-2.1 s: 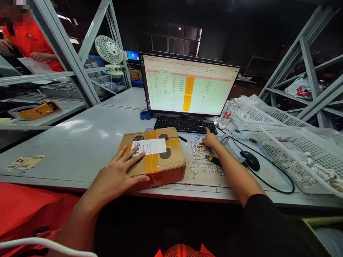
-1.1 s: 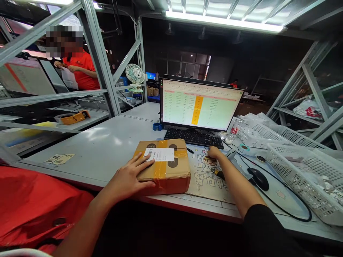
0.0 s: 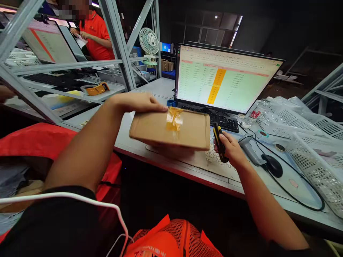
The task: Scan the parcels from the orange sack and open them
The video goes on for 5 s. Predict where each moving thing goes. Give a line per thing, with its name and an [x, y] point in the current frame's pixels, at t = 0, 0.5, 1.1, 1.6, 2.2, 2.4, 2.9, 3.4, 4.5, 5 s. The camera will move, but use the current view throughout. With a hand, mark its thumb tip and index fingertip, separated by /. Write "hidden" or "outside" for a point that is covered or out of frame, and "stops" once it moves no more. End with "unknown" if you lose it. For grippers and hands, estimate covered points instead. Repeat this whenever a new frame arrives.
flat cardboard box with yellow tape: [171, 131] [177, 132] [166, 127] [165, 137] [176, 147] [175, 147] [175, 146] [175, 147] [174, 143] [180, 148]
black and yellow utility knife: [220, 142] [214, 141] [217, 145] [209, 148] [209, 134] [214, 133] [220, 135] [228, 168] [215, 144] [221, 139]
left hand: [168, 112]/[162, 116] [149, 98]/[158, 102] [138, 117]/[145, 125] [142, 128]/[137, 126] [168, 177]/[173, 165] [173, 177]/[177, 169] [171, 169]/[174, 166] [158, 138]/[157, 124] [160, 153]/[160, 142] [170, 167]/[175, 153]
right hand: [218, 134]/[216, 138] [208, 131]/[209, 133] [214, 136]/[213, 136] [201, 141]/[201, 130] [199, 133]/[194, 125] [200, 134]/[194, 125] [206, 140]/[198, 131] [218, 157]/[220, 155] [204, 139]/[199, 130] [208, 136]/[201, 127]

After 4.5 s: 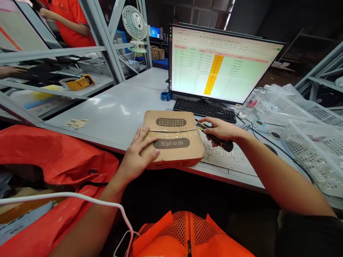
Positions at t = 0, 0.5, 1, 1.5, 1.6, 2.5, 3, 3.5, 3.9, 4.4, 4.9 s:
flat cardboard box with yellow tape: [173, 139] [180, 144] [179, 142] [179, 142] [179, 142] [184, 145] [186, 146] [183, 145] [178, 145] [181, 146] [184, 155]
black and yellow utility knife: [216, 137] [221, 132] [221, 129] [240, 142] [237, 137] [236, 140] [236, 141] [242, 154] stops
left hand: [159, 151]/[158, 138] [172, 165]/[175, 149] [154, 154]/[169, 156] [160, 149]/[167, 153] [163, 151]/[168, 154] [176, 172]/[184, 168] [175, 137]/[180, 127] [173, 134]/[174, 133] [158, 94]/[154, 101] [159, 108]/[156, 115] [161, 106]/[157, 113]
right hand: [204, 133]/[198, 123] [207, 129]/[200, 120] [207, 128]/[199, 121] [224, 141]/[213, 131] [224, 136]/[214, 126] [219, 138]/[204, 139] [232, 144]/[227, 134] [206, 152]/[200, 145] [192, 161]/[195, 151] [207, 164]/[210, 149] [245, 202]/[230, 196]

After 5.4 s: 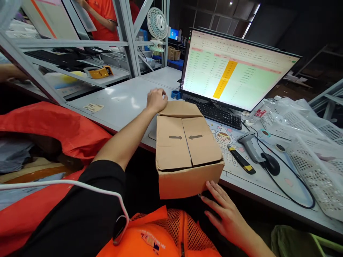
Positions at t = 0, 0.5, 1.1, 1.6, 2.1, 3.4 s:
flat cardboard box with yellow tape: [188, 150] [189, 152] [178, 154] [188, 157] [209, 123] hidden
left hand: [168, 98]/[167, 98] [190, 154]/[189, 154] [106, 131]/[122, 136] [138, 148]/[138, 149] [166, 165]/[175, 138] unknown
right hand: [213, 209]/[204, 200] [199, 135]/[193, 138] [182, 150]/[184, 142] [237, 136]/[237, 135] [279, 130]/[277, 137] unknown

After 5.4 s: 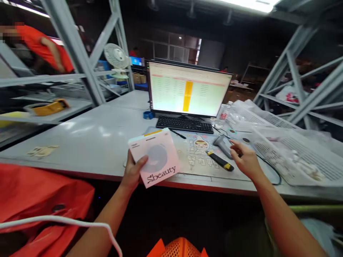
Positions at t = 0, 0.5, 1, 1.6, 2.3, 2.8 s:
pale blue and pink beauty product box: [155, 158] [173, 144] [183, 159] [187, 165] [159, 144] [161, 144]
grey barcode scanner: [223, 146] [224, 145] [225, 138] [209, 131] [223, 145] [223, 145]
left hand: [148, 156]/[140, 147] [170, 155]/[159, 143] [166, 162]/[175, 159] [170, 162]/[174, 153] [160, 155]/[151, 146] [159, 155]/[151, 147]
right hand: [232, 150]/[230, 141] [220, 150]/[225, 145] [223, 141]/[231, 145] [206, 137]/[210, 140] [195, 133]/[197, 127] [193, 132]/[197, 127]

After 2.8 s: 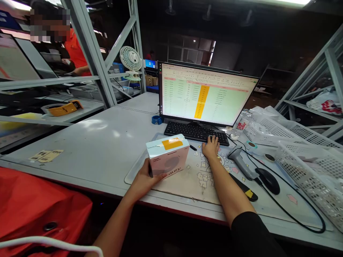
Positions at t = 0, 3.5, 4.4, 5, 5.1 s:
right hand: [204, 142]/[209, 137] [224, 200]/[221, 193] [263, 175]/[261, 170] stops

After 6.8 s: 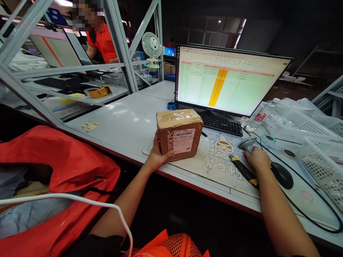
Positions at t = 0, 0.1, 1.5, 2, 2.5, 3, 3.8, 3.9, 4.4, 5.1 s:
black and yellow utility knife: [244, 171] [244, 171] [244, 171] [244, 171] [244, 171] [244, 171] [244, 171] [244, 171] [240, 161] [227, 123]
grey barcode scanner: [250, 148] [250, 148] [249, 152] [241, 178] [247, 145] [253, 151] stops
left hand: [173, 151]/[158, 130] [173, 151]/[158, 130] [173, 152]/[157, 130] [173, 152]/[158, 130] [172, 151]/[158, 131] [173, 150]/[159, 131] [172, 150]/[157, 130] [171, 149]/[155, 129] [179, 141]/[185, 120] [181, 139]/[186, 120]
right hand: [244, 151]/[251, 152] [244, 151]/[251, 152] [254, 165]/[247, 161] [256, 195]/[240, 171] [244, 146]/[248, 146] [217, 133]/[224, 126] [212, 133]/[217, 126] [215, 141]/[218, 134] [242, 161]/[239, 157] [216, 118]/[218, 122]

